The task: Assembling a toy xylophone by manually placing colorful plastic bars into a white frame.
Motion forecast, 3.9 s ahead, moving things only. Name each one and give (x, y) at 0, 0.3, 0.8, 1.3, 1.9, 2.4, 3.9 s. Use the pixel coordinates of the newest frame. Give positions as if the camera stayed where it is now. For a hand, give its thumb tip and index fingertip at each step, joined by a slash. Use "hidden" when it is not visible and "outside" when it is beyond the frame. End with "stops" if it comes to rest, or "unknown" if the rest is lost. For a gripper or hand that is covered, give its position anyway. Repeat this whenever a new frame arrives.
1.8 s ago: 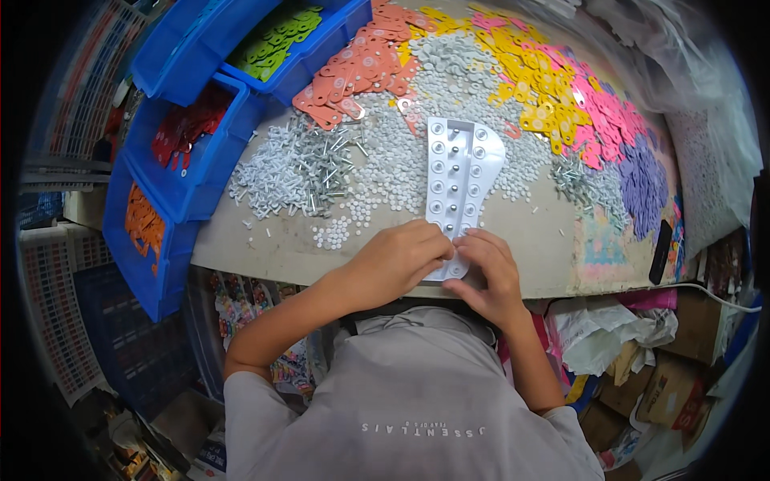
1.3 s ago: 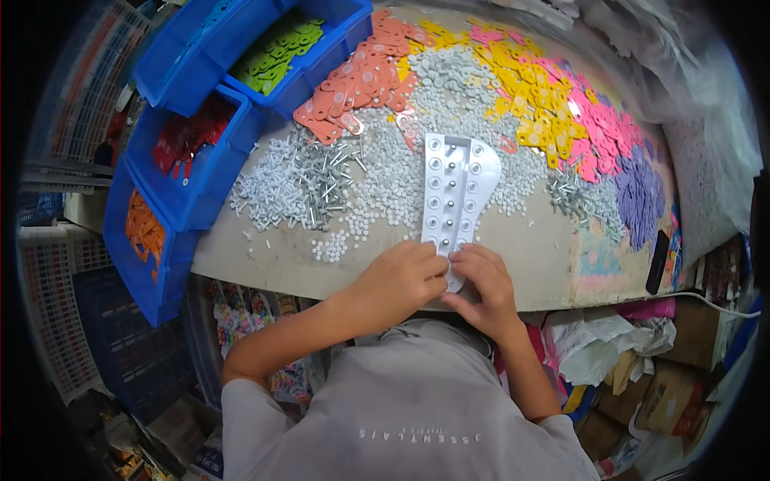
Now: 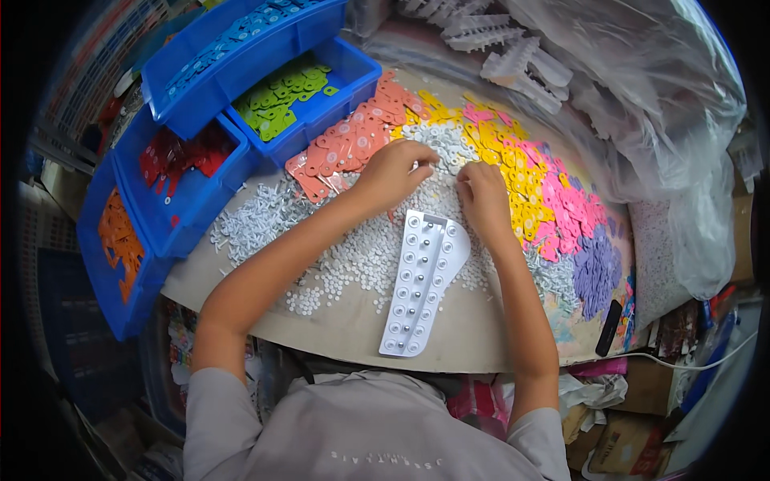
left hand: (427, 172)/(432, 161) (415, 228)/(417, 222) (414, 223)/(410, 217) (409, 228)/(413, 223) (450, 182)/(447, 180) (448, 186)/(446, 178) (416, 149)/(414, 148)
right hand: (463, 183)/(462, 178) (461, 226)/(462, 220) (455, 234)/(460, 231) (454, 233)/(458, 229) (454, 234)/(456, 230) (475, 178)/(478, 173) (450, 250)/(453, 246)

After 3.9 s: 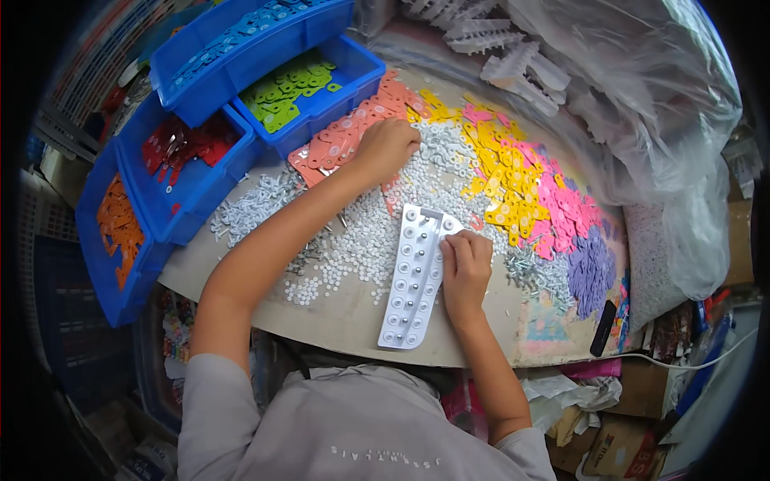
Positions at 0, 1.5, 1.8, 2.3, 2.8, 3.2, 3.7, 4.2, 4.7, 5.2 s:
left hand: (416, 146)/(413, 145) (405, 247)/(406, 241) (409, 253)/(409, 246) (415, 212)/(412, 205) (418, 153)/(415, 151) (400, 186)/(396, 182) (374, 221)/(372, 214) (408, 271)/(406, 265) (402, 274)/(399, 266) (425, 156)/(426, 152)
right hand: (447, 245)/(450, 241) (465, 242)/(463, 236) (445, 258)/(446, 253) (445, 259)/(445, 255) (465, 182)/(468, 177) (455, 176)/(457, 171) (444, 274)/(445, 268) (438, 278)/(439, 273) (438, 277)/(441, 273) (478, 222)/(481, 219)

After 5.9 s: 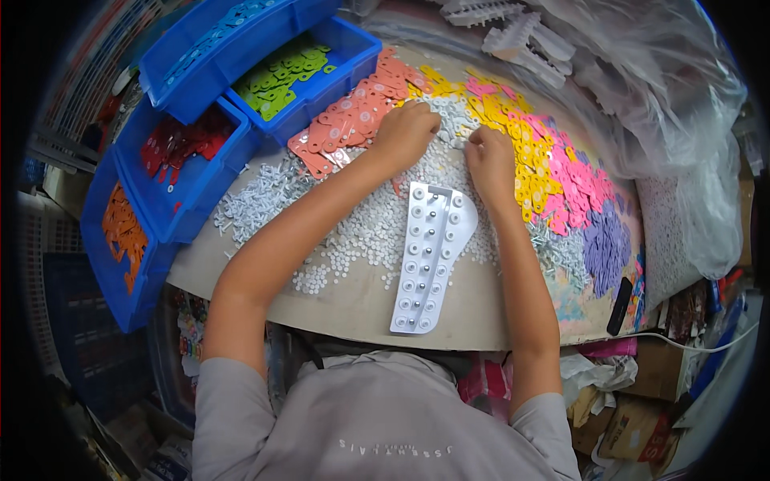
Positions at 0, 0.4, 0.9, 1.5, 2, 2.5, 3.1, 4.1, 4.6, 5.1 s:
left hand: (431, 133)/(432, 130) (412, 226)/(414, 221) (409, 277)/(411, 269) (406, 276)/(408, 266) (411, 233)/(412, 226) (440, 141)/(437, 138) (415, 261)/(416, 254) (416, 261)/(411, 251) (417, 123)/(419, 118) (414, 138)/(415, 131)
right hand: (471, 146)/(474, 143) (487, 208)/(492, 204) (459, 271)/(461, 264) (441, 275)/(446, 270) (485, 157)/(488, 153) (478, 152)/(485, 147) (453, 279)/(455, 273) (441, 294)/(441, 288) (447, 312)/(435, 290) (456, 171)/(453, 161)

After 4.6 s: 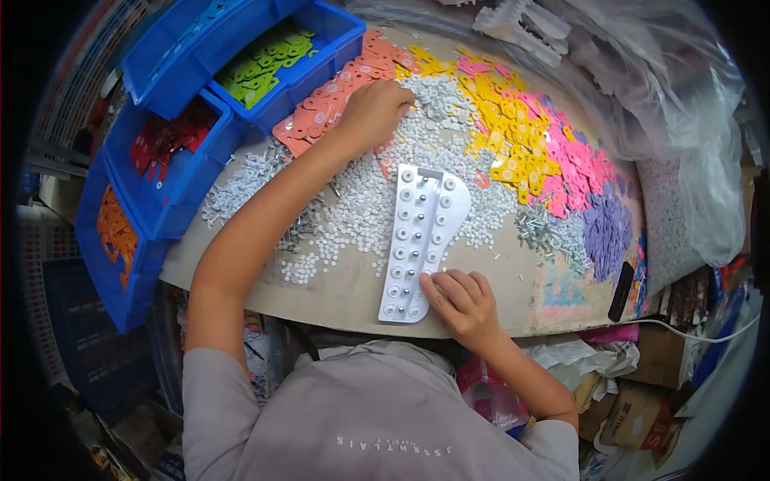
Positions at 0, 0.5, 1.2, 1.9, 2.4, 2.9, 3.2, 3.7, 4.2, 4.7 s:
left hand: (407, 106)/(408, 100) (403, 120)/(404, 113) (395, 296)/(393, 290) (398, 293)/(395, 287) (398, 293)/(392, 288) (404, 114)/(409, 105) (414, 110)/(415, 108) (395, 231)/(398, 219) (383, 310)/(385, 303) (392, 312)/(391, 306)
right hand: (442, 299)/(429, 277) (448, 153)/(444, 142) (437, 282)/(435, 275) (425, 296)/(430, 293) (423, 299)/(424, 291) (429, 297)/(431, 292) (487, 224)/(489, 216) (438, 120)/(435, 115) (461, 177)/(462, 170) (424, 315)/(423, 311)

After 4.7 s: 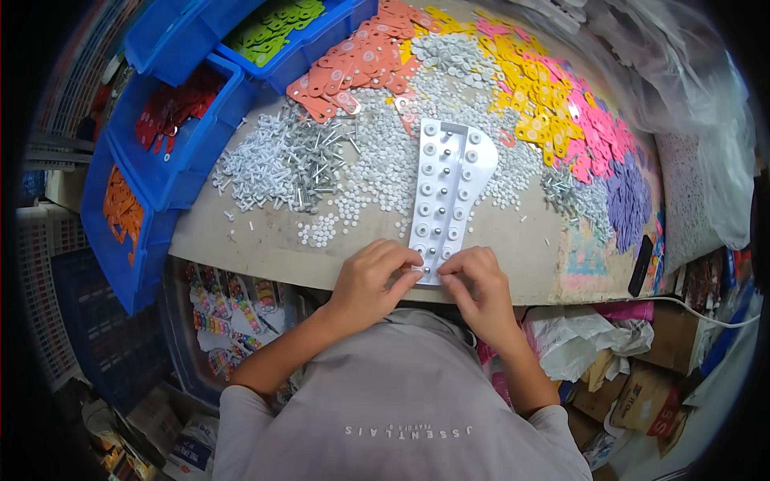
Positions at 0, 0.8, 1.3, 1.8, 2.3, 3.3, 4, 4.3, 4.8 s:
red xylophone bar: hidden hidden hidden hidden hidden (394, 187) (532, 180) (522, 145) (454, 151)
orange xylophone bar: hidden hidden hidden hidden hidden (215, 185) (374, 169) (377, 161) (387, 137)
left hand: (416, 275)/(415, 268) (411, 268)/(403, 249) (439, 274)/(435, 268) (302, 284)/(286, 274) (148, 227)/(141, 236) (210, 193)/(216, 190) (355, 170)/(356, 175) (352, 162)/(357, 164) (361, 134)/(362, 136)
right hand: (450, 278)/(449, 273) (456, 267)/(459, 265) (204, 155)/(197, 152) (200, 160)/(200, 147) (209, 132)/(210, 126) (423, 204)/(407, 159) (532, 174)/(532, 179) (516, 145)/(512, 146) (452, 148)/(457, 147)

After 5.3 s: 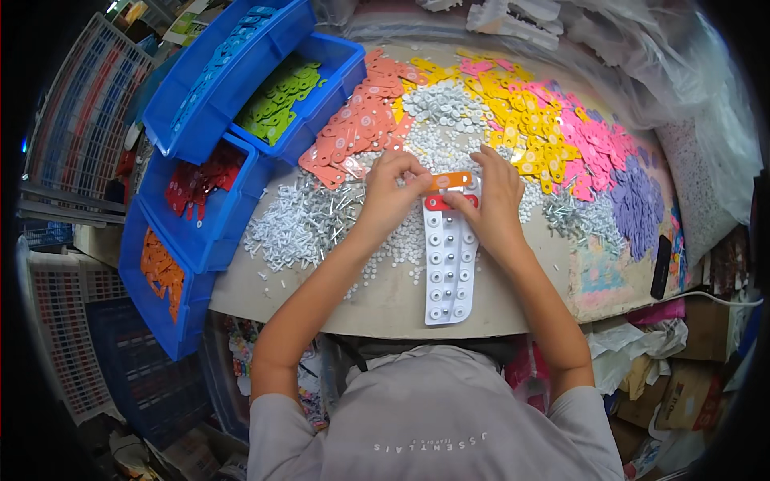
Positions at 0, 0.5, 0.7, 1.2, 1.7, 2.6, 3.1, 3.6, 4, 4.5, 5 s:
green xylophone bar: hidden hidden hidden hidden hidden (309, 73) (475, 162) (512, 210) (454, 239) stops
blue xylophone bar: hidden hidden hidden hidden hidden (209, 80) (229, 80) (398, 216) (406, 216) (448, 219) (454, 220)
left hand: (426, 182)/(421, 180) (436, 182)/(429, 168) (428, 171)/(418, 146) (204, 122)/(204, 111) (215, 106)/(214, 110) (205, 79)/(208, 65) (233, 84)/(226, 55) (388, 203)/(393, 197) (394, 214)/(396, 210) (436, 220)/(429, 214) (449, 220)/(442, 210)
right hand: (448, 198)/(475, 157) (447, 197)/(475, 153) (450, 196)/(476, 156) (333, 119)/(331, 101) (329, 96)/(333, 79) (311, 60)/(313, 72) (474, 166)/(464, 163) (511, 209)/(511, 193) (463, 236)/(468, 230) (455, 237)/(476, 201) (457, 236)/(481, 199)

